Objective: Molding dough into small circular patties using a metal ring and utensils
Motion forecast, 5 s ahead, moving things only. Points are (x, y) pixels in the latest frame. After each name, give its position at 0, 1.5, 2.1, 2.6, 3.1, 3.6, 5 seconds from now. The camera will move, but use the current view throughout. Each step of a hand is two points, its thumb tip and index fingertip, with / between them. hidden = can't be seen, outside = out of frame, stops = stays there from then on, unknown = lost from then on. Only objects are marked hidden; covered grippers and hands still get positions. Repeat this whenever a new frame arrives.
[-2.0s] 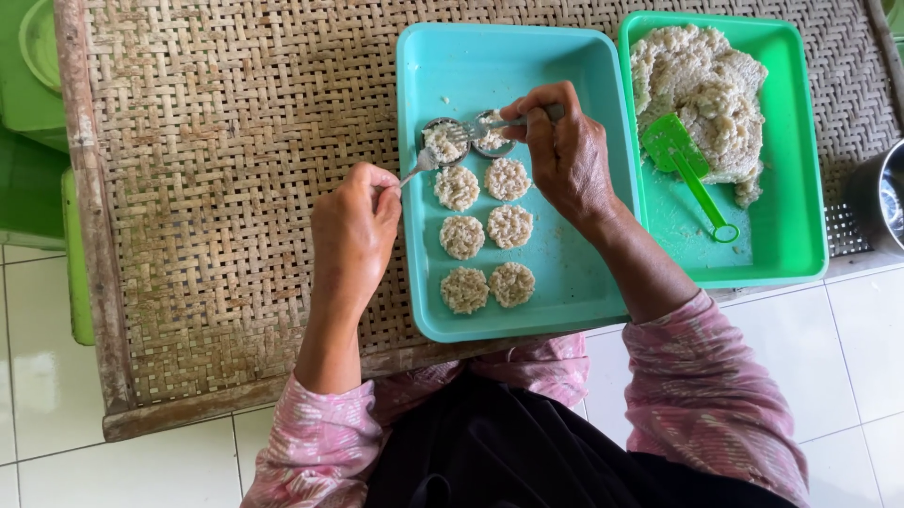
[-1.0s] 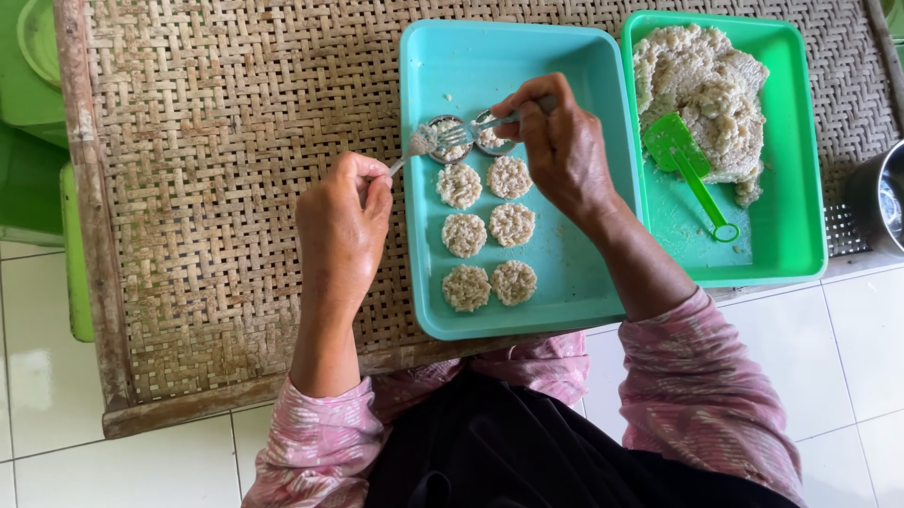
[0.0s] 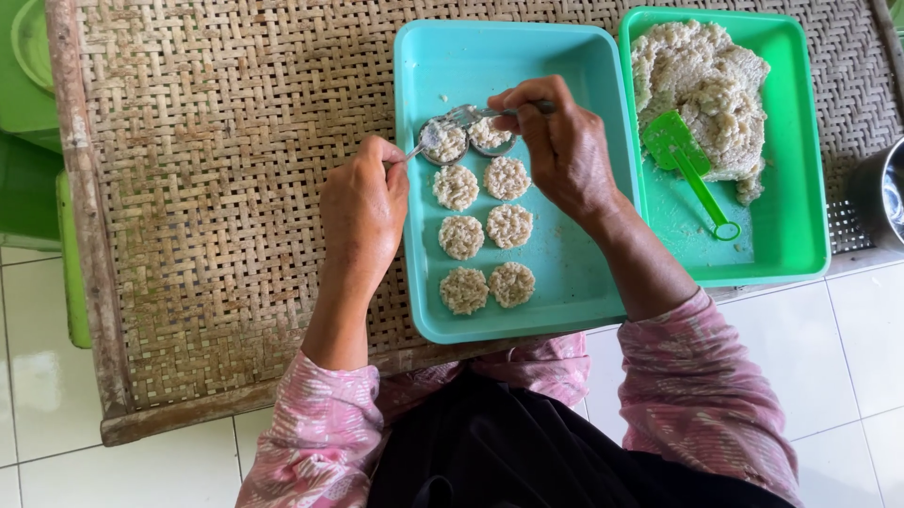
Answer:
small metal fork: (421, 147) (455, 159) (449, 133) (471, 147) stops
large metal fork: (497, 113) (707, 111) (582, 113) (555, 124) (571, 126) (571, 121) (571, 104)
left hand: (400, 168)/(396, 166) (430, 182)/(426, 180) (432, 160)/(427, 154) (445, 167)/(443, 162) (448, 173)/(441, 168) (446, 168)/(442, 165) (451, 167)/(445, 161)
right hand: (518, 107)/(516, 104) (751, 95)/(742, 96) (610, 113)/(609, 106) (584, 120)/(573, 122) (606, 116)/(603, 114) (612, 110)/(607, 108) (602, 93)/(599, 90)

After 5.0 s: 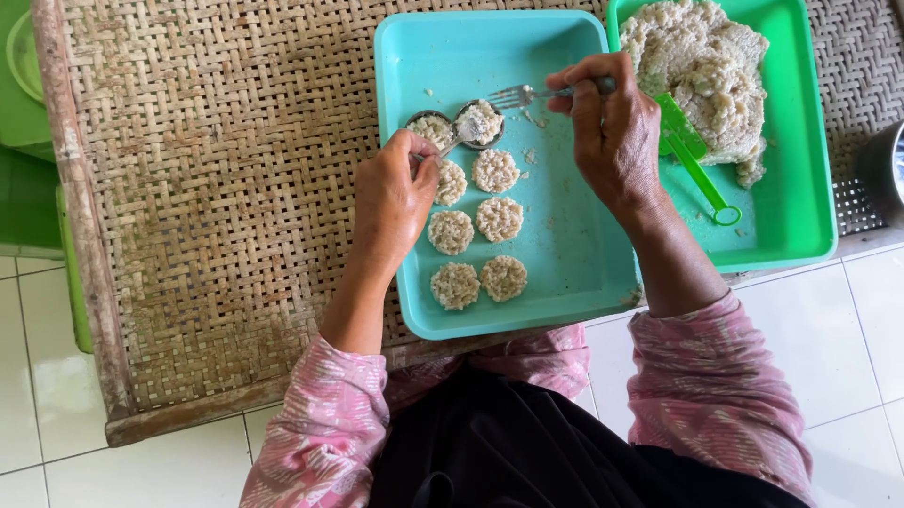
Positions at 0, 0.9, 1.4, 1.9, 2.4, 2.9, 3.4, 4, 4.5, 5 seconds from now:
small metal fork: (452, 145) (443, 154) (421, 136) (409, 137) (410, 138) (442, 138) (445, 143) (403, 161) (394, 149) (382, 149)
large metal fork: (552, 93) (554, 90) (544, 95) (515, 103) (513, 99) (550, 97) (550, 115) (479, 119) (473, 99) (460, 113)
left hand: (437, 163)/(430, 158) (425, 176)/(418, 171) (405, 160)/(399, 153) (394, 162)/(388, 157) (393, 163)/(388, 160) (428, 156)/(421, 150) (426, 164)/(421, 161) (385, 183)/(378, 180) (379, 173)/(371, 171) (365, 178)/(359, 172)
right hand: (582, 81)/(579, 78) (583, 82)/(580, 80) (567, 95)/(569, 92) (538, 99)/(536, 98) (531, 96)/(533, 93) (574, 87)/(572, 87) (582, 106)/(578, 104) (507, 105)/(503, 104) (496, 90)/(493, 89) (482, 103)/(476, 100)

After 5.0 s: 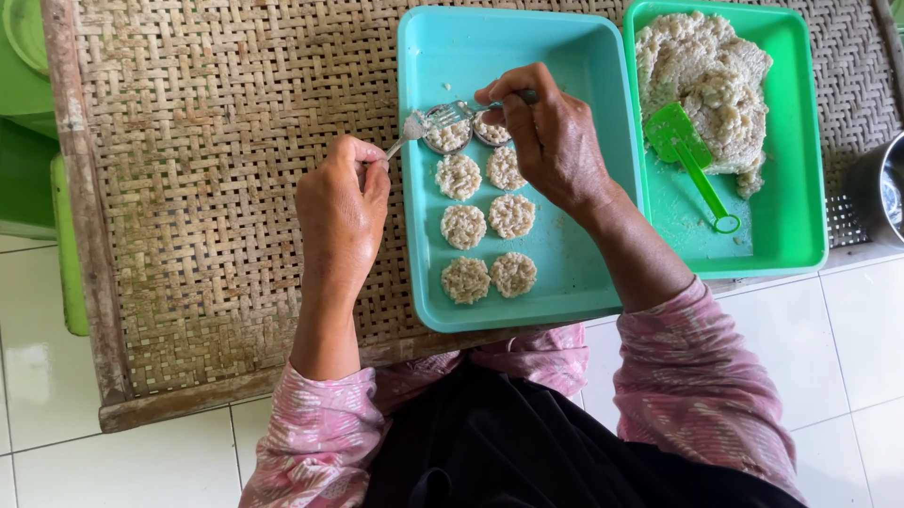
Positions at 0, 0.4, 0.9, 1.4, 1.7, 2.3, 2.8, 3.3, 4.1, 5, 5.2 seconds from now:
small metal fork: (401, 140) (420, 148) (416, 155) (429, 126) (458, 113) (421, 64) (418, 84) (422, 89) (422, 93) stops
large metal fork: (484, 107) (506, 116) (510, 98) (545, 79) (529, 84) (394, 90) (394, 103) (397, 104) stops
metal ring mold: (446, 130) (446, 130) (446, 130) (446, 130) (446, 130) (446, 130) (452, 133) (455, 125) (439, 66) stops
metal ring mold: (493, 124) (493, 124) (493, 124) (493, 124) (493, 124) (493, 124) (493, 124) (493, 124) (493, 124) (504, 101) (504, 63)
left hand: (382, 168)/(376, 162) (398, 174)/(393, 171) (396, 175)/(390, 174) (407, 155)/(405, 146) (442, 146)/(446, 139) (401, 104)/(408, 110) (404, 122)/(413, 126) (407, 127)/(416, 132) (410, 131)/(418, 135) stops
right hand: (508, 99)/(503, 95) (535, 97)/(533, 97) (535, 85)/(530, 85) (574, 85)/(569, 80) (552, 122)/(545, 123) (532, 90)/(506, 84) (475, 107)/(457, 105) (465, 106)/(460, 100) (487, 64)/(476, 43) (514, 83)/(510, 84) (520, 61)/(519, 53)

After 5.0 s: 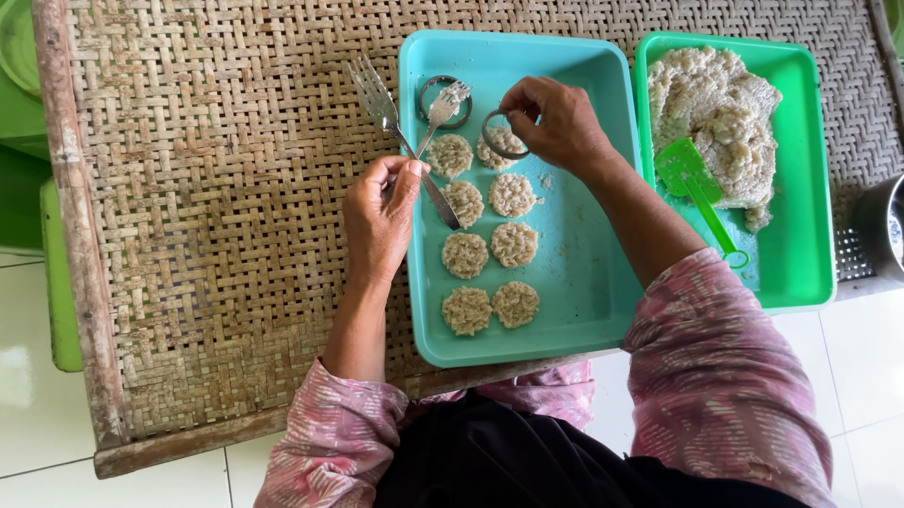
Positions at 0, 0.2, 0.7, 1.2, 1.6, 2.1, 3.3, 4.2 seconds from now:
small metal fork: (431, 131) (428, 130) (422, 128) (413, 132) (405, 140) (391, 139) (413, 149) (414, 149)
large metal fork: (404, 143) (401, 143) (396, 143) (393, 150) (388, 161) (376, 164) (393, 175) (393, 175)
metal ring mold: (507, 133) (508, 95) (489, 94) stops
green plastic spatula: (699, 199) (699, 199) (699, 199) (699, 199) (699, 199) (699, 199) (743, 199) (683, 193)
green plastic tray of dough: (734, 171) (734, 171) (734, 171) (734, 171) (753, 173) (751, 171) (734, 181) (734, 181)
left hand: (419, 168)/(425, 170) (417, 168)/(422, 172) (413, 168)/(416, 171) (400, 170)/(409, 174) (397, 180)/(403, 180) (386, 179)/(394, 178) (409, 196)/(406, 198) (406, 195)/(411, 198)
right hand: (516, 111)/(512, 112) (522, 89)/(521, 82) (561, 93)/(554, 67) (625, 269)/(638, 238) (627, 267)/(636, 241) (645, 235)/(660, 210) (765, 236)/(763, 203) (704, 220)/(688, 193)

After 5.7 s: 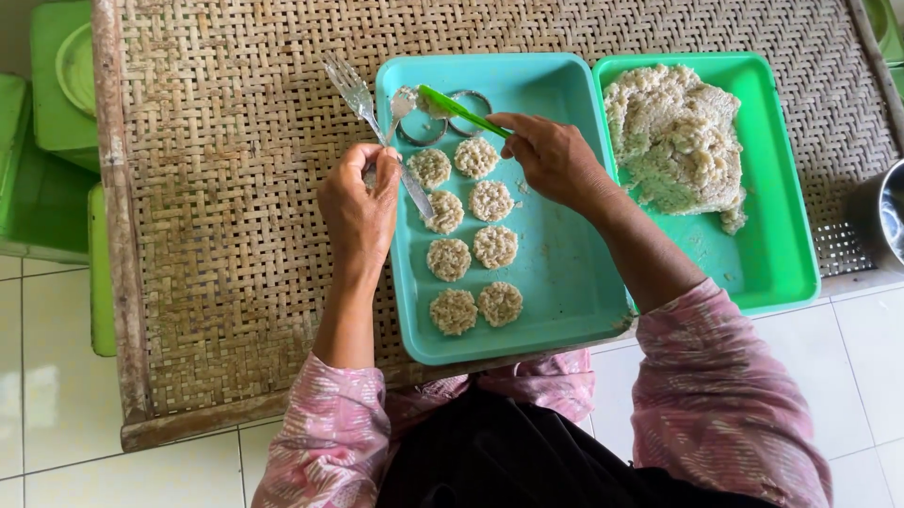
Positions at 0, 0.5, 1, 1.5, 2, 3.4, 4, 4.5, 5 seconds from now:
small metal fork: (394, 124) (397, 137) (395, 135) (406, 137) (408, 133) (422, 139) (414, 132) (435, 118) (450, 122)
large metal fork: (381, 140) (384, 145) (380, 146) (394, 145) (394, 142) (403, 152) (396, 142) (418, 127) (438, 129)
green plastic spatula: (469, 116) (461, 119) (462, 114) (463, 109) (701, 113) (723, 239) (716, 174) (514, 113) (509, 116)
left hand: (384, 154)/(389, 159) (389, 162)/(394, 170) (381, 162)/(390, 170) (394, 159)/(402, 166) (405, 161)/(405, 167) (411, 173)/(409, 179) (402, 164)/(405, 171) (424, 143)/(427, 151) (439, 142)/(444, 156)
right hand: (515, 139)/(490, 117) (505, 141)/(482, 118) (502, 137)/(481, 115) (502, 133)/(481, 109) (740, 140)/(731, 112) (753, 263)/(736, 237) (742, 213)/(730, 184) (549, 145)/(528, 113) (547, 145)/(526, 117)

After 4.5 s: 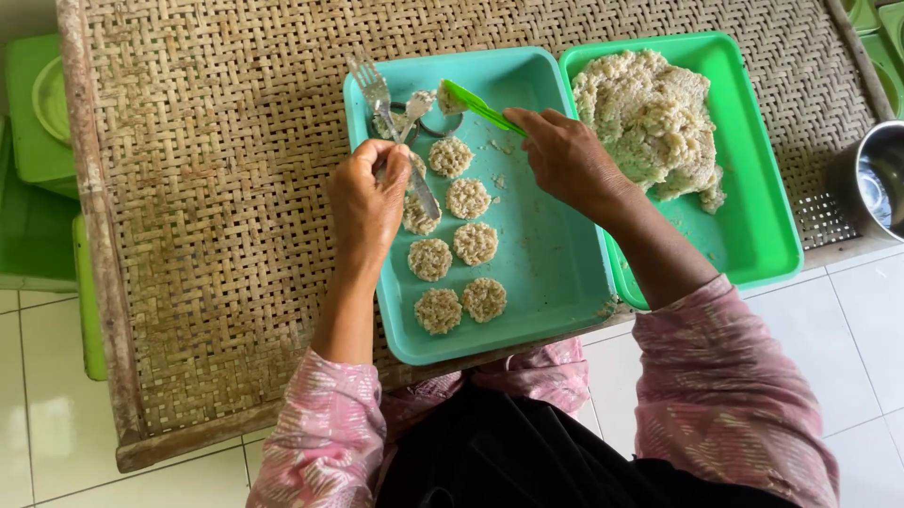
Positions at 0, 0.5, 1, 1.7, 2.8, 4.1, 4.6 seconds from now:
small metal fork: (410, 123) (426, 126) (424, 129) (436, 84) (420, 138) (412, 142) (420, 143)
large metal fork: (394, 133) (415, 133) (413, 136) (414, 105) (558, 50) (490, 108) (517, 97)
green plastic spatula: (487, 113) (482, 115) (513, 96) (691, 176) stops
left hand: (400, 148)/(405, 156) (416, 146)/(423, 160) (421, 153)/(417, 154) (427, 130)/(438, 137) (408, 164)/(400, 144) (400, 168)/(395, 157) (408, 167)/(403, 159)
right hand: (527, 142)/(504, 111) (526, 142)/(502, 116) (547, 128)/(539, 106) (524, 202)/(507, 167) (624, 58)/(609, 49) (510, 106)/(509, 98) (542, 93)/(535, 94)

